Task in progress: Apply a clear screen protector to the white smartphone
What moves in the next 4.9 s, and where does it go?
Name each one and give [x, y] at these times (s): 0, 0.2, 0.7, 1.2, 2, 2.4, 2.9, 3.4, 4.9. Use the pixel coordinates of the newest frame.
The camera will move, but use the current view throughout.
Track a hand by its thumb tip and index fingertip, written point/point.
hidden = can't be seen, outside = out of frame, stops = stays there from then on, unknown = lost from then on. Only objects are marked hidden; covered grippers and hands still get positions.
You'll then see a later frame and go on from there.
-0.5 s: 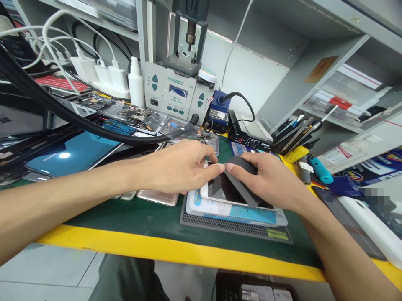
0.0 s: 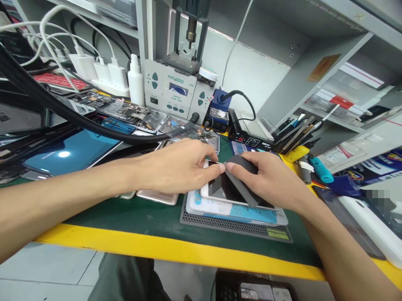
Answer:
left hand: [226, 168]/[216, 169] [226, 168]/[216, 169] [225, 169]/[216, 169] [225, 170]/[216, 169] [223, 170]/[216, 167] [222, 172]/[215, 167] [222, 172]/[213, 168] [222, 174]/[211, 171] [220, 177]/[209, 172]

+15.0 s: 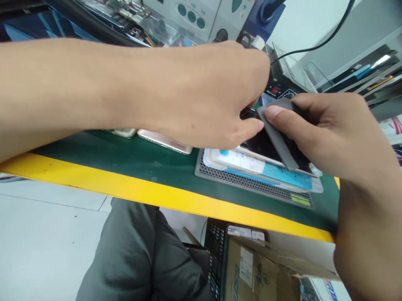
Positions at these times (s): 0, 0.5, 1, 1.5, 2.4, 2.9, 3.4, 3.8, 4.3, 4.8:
white smartphone: [272, 145] [272, 145] [272, 145] [272, 145] [272, 145] [272, 145] [272, 145] [274, 146] [271, 143] [291, 138]
dark gray squeegee card: [285, 131] [286, 132] [280, 133] [291, 126] outside hidden hidden hidden hidden hidden
left hand: [249, 130]/[233, 121] [258, 130]/[234, 125] [263, 119]/[247, 116] [269, 122]/[244, 115] [290, 125]/[243, 116] [275, 123]/[239, 114] [279, 128]/[243, 117] [254, 146]/[247, 117] [242, 146]/[245, 111] [293, 116]/[276, 90]
right hand: [265, 111]/[306, 136] [265, 113]/[306, 136] [270, 111]/[284, 133] [290, 115]/[290, 135] outside [372, 120]/[379, 123] [394, 129]/[397, 140] [344, 112]/[324, 116] [326, 127]/[292, 122] [341, 139]/[314, 140]

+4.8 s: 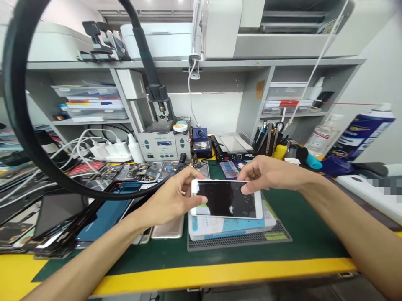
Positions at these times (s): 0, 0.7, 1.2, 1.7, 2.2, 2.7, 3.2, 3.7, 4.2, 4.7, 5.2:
white smartphone: [227, 199] [210, 193] [208, 170] [195, 171] [205, 179] [204, 180] [203, 179] [198, 176] stops
left hand: [209, 199]/[205, 184] [185, 153]/[196, 168] [187, 144]/[221, 155] [175, 149]/[205, 157] [185, 158]/[211, 161] [184, 157]/[211, 161] [182, 156]/[210, 161] [178, 152]/[206, 160] [180, 153]/[208, 159] [181, 153]/[209, 157] [182, 153]/[208, 155]
right hand: [240, 194]/[241, 193] [232, 193]/[234, 194] [218, 180]/[217, 184] [210, 213]/[213, 188] [203, 222]/[203, 190] [203, 221]/[205, 189] [205, 219]/[207, 187] [207, 213]/[208, 184] [209, 213]/[207, 194] [210, 213]/[208, 200] [210, 213]/[208, 202]

